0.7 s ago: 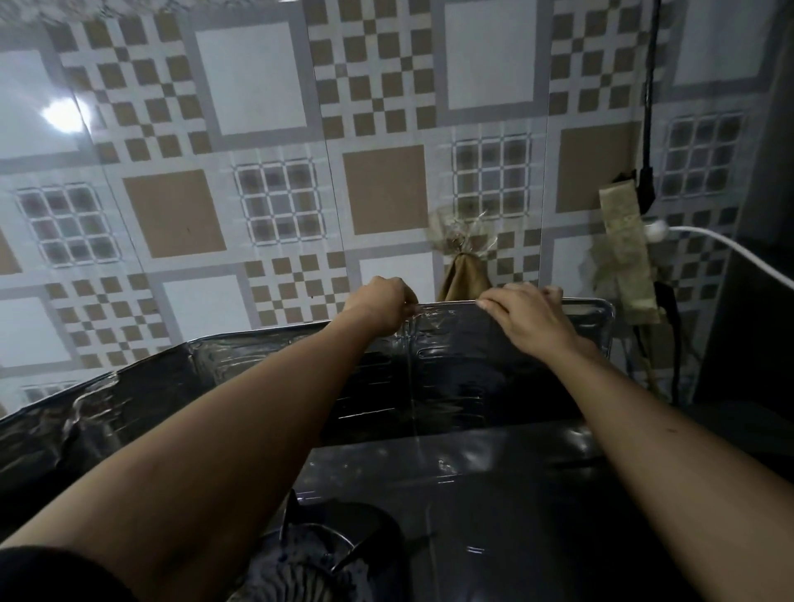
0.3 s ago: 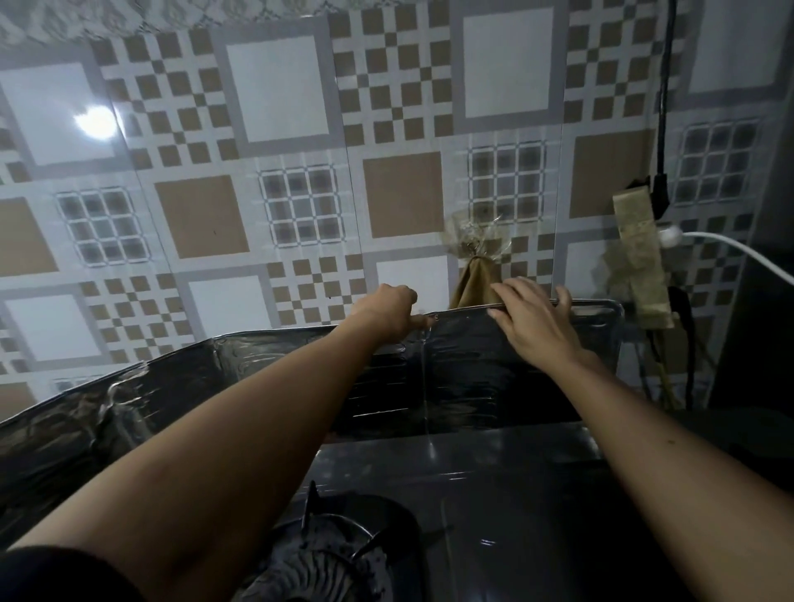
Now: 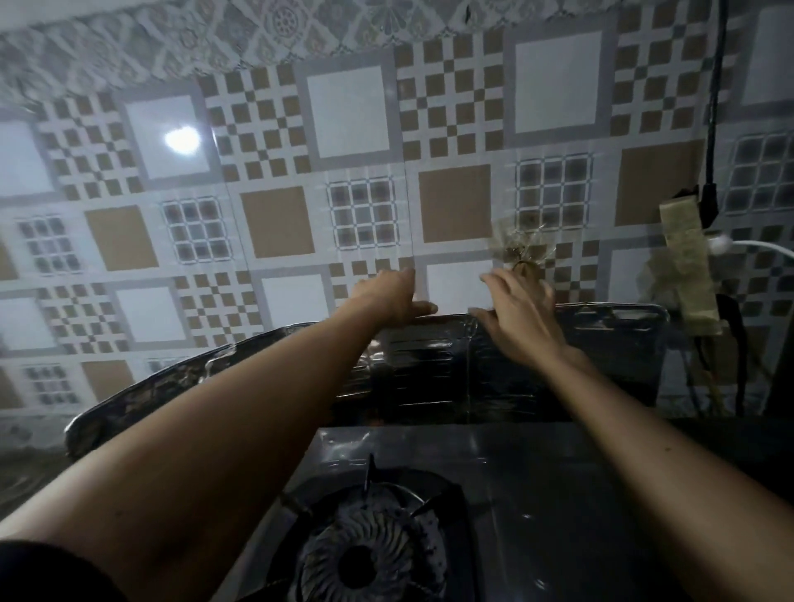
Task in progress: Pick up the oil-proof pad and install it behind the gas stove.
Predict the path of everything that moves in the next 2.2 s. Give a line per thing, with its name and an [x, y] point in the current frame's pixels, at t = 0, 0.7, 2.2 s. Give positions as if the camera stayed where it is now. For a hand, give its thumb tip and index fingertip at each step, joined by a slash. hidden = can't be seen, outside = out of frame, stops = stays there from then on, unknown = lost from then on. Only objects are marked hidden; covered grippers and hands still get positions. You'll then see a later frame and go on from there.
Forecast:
black foil oil-proof splash guard: [403, 370] [423, 376] [413, 398]
left hand: [434, 306]/[410, 280] [109, 436]/[97, 431] [133, 472]/[97, 474]
right hand: [474, 303]/[481, 274] [242, 389]/[244, 351] [192, 374]/[199, 324]

